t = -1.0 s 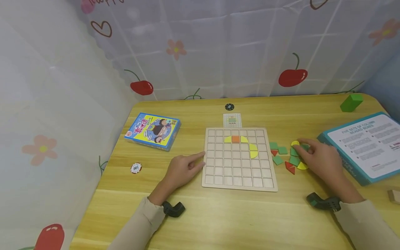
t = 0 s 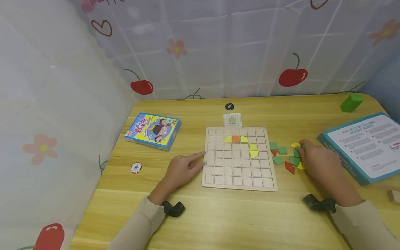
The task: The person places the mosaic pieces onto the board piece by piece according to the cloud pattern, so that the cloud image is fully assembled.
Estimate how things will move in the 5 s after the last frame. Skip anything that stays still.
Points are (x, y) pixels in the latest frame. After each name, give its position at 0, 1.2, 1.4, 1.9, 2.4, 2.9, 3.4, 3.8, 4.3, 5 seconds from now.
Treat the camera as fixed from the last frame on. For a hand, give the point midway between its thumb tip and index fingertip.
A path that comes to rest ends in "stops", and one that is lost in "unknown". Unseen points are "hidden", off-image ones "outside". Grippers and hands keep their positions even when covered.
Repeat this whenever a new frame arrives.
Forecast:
yellow quarter-circle tile: (296, 144) (284, 141) (284, 141) (285, 140) (287, 139) (287, 137) (260, 137) (230, 144) (220, 146) (218, 146)
right hand: (301, 147) (290, 143) (286, 141) (288, 141) (290, 141) (290, 139) (263, 138) (233, 145) (221, 146) (221, 145)

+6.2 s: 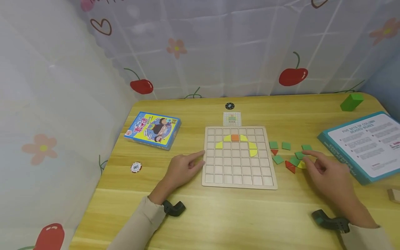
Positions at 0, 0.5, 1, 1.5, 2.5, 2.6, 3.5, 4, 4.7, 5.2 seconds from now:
yellow quarter-circle tile: (302, 165) (303, 165) (303, 165) (292, 164) (221, 152) stops
right hand: (304, 157) (306, 164) (303, 165) (292, 168) (224, 153) (222, 152) (221, 153) (223, 151) (286, 150) (281, 160)

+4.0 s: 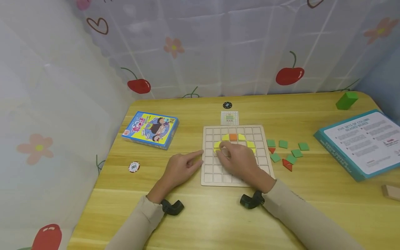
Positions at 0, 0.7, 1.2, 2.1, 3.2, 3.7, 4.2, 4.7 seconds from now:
green square tile: (275, 158) (275, 158) (275, 157) (276, 158) (226, 145) stops
right hand: (221, 150) (283, 148) (278, 158) (278, 159) (228, 146) (228, 145) stops

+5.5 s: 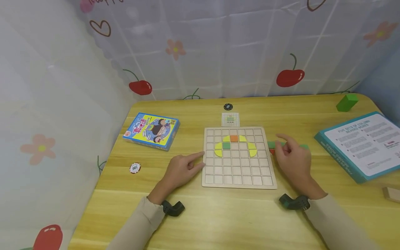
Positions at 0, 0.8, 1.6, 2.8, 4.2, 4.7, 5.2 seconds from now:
green square tile: (271, 145) (271, 145) (271, 144) (239, 144) (234, 146) stops
green square tile: (284, 145) (284, 145) (284, 145) (284, 145) (284, 145) (283, 142) (250, 148)
right hand: (279, 139) (277, 144) (276, 144) (243, 144) (290, 144) (284, 144) (253, 150)

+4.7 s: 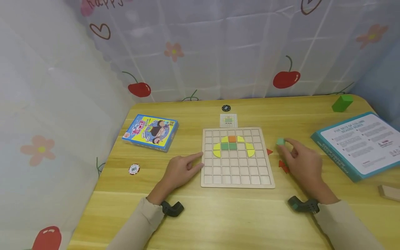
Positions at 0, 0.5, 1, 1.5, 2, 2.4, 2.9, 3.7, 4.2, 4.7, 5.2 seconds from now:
green square tile: (280, 142) (248, 148) (240, 145) stops
green square tile: (292, 155) (292, 155) (292, 155) (292, 155) (292, 155) (292, 155) (292, 155) (292, 153) (253, 155) (243, 154) (240, 152)
right hand: (281, 144) (251, 150) (243, 146) (245, 145) (252, 146) (289, 152) (296, 157) (293, 156) (257, 159) (246, 157) (243, 156)

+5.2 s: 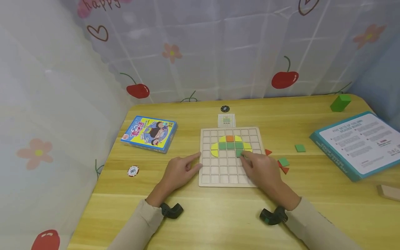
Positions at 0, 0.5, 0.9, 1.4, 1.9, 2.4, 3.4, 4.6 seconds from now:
green square tile: (284, 162) (284, 162) (283, 162) (283, 161) (282, 162) (287, 158) (244, 158) (232, 154)
right hand: (243, 157) (250, 153) (277, 150) (286, 160) (287, 161) (291, 159) (248, 160) (280, 144)

